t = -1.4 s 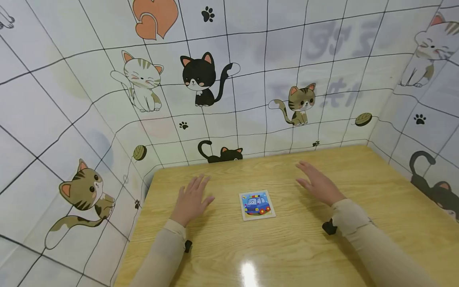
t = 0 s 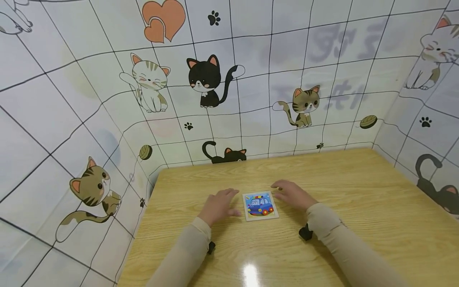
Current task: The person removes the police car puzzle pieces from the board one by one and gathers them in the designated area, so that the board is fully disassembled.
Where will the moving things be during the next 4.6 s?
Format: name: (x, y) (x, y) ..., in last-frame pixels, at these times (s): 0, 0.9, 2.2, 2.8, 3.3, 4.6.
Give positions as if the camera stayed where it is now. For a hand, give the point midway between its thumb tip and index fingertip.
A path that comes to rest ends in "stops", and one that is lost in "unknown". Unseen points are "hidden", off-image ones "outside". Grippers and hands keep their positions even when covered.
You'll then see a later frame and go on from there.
left hand: (243, 202) (250, 207) stops
right hand: (276, 191) (270, 197) stops

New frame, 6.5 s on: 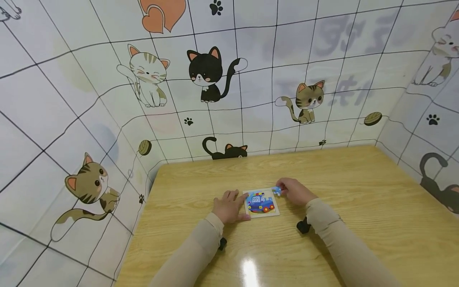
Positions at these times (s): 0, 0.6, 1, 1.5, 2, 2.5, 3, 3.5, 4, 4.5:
light blue corner puzzle piece: (277, 190) (288, 187) (293, 186) (299, 185) (305, 184) (315, 185) (320, 184) (326, 183) stops
right hand: (282, 190) (292, 186) (298, 185) (304, 184) (311, 183) (319, 184) (324, 184) (330, 183) (329, 181) (285, 185)

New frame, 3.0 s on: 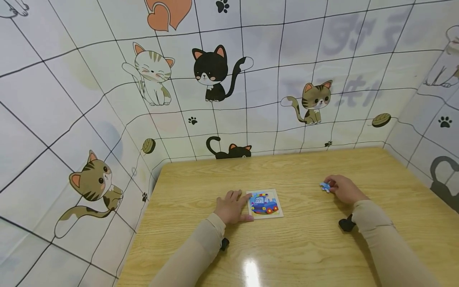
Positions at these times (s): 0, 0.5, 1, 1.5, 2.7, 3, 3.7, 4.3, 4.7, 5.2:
puzzle piece with police siren lights: (263, 195) (263, 195) (263, 195) (263, 195) (263, 194) (264, 194) (263, 194) (266, 192) (271, 190) (279, 189)
right hand: (330, 186) (336, 185) (335, 183) (290, 187) (266, 196) (266, 195) (265, 194) (269, 192) (276, 191) (284, 189)

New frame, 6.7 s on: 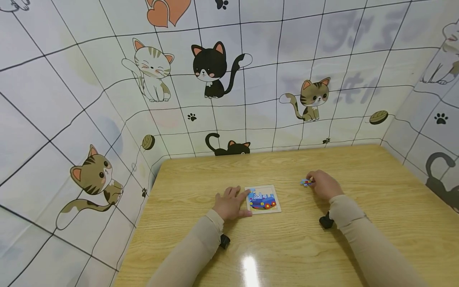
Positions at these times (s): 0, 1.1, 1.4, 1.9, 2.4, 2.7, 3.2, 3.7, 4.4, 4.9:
right hand: (312, 182) (319, 182) (321, 177) (292, 182) (264, 189) (257, 191) (257, 192) (258, 195) (256, 191) (256, 190)

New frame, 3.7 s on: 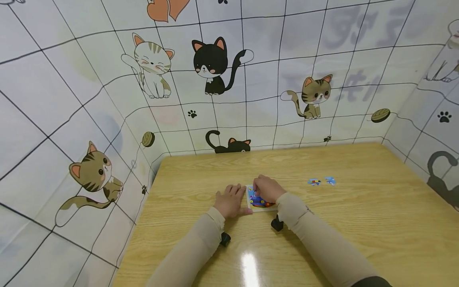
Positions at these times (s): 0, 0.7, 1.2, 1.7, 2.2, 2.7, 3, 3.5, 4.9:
light blue corner puzzle piece: (252, 190) (251, 190) (251, 189) (252, 189) (252, 189) (253, 188) (257, 186) (268, 183) (295, 183)
right hand: (258, 193) (256, 189) (256, 188) (256, 189) (256, 189) (257, 187) (261, 185) (273, 182) (300, 182)

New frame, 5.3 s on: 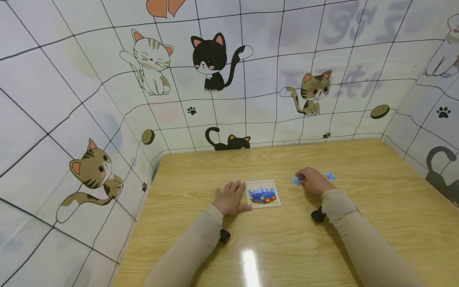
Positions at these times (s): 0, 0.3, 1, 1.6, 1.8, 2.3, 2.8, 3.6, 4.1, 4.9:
right hand: (301, 179) (302, 178) (276, 187) (274, 193) (274, 192) (276, 191) (276, 191) (274, 192) (274, 192) (272, 187)

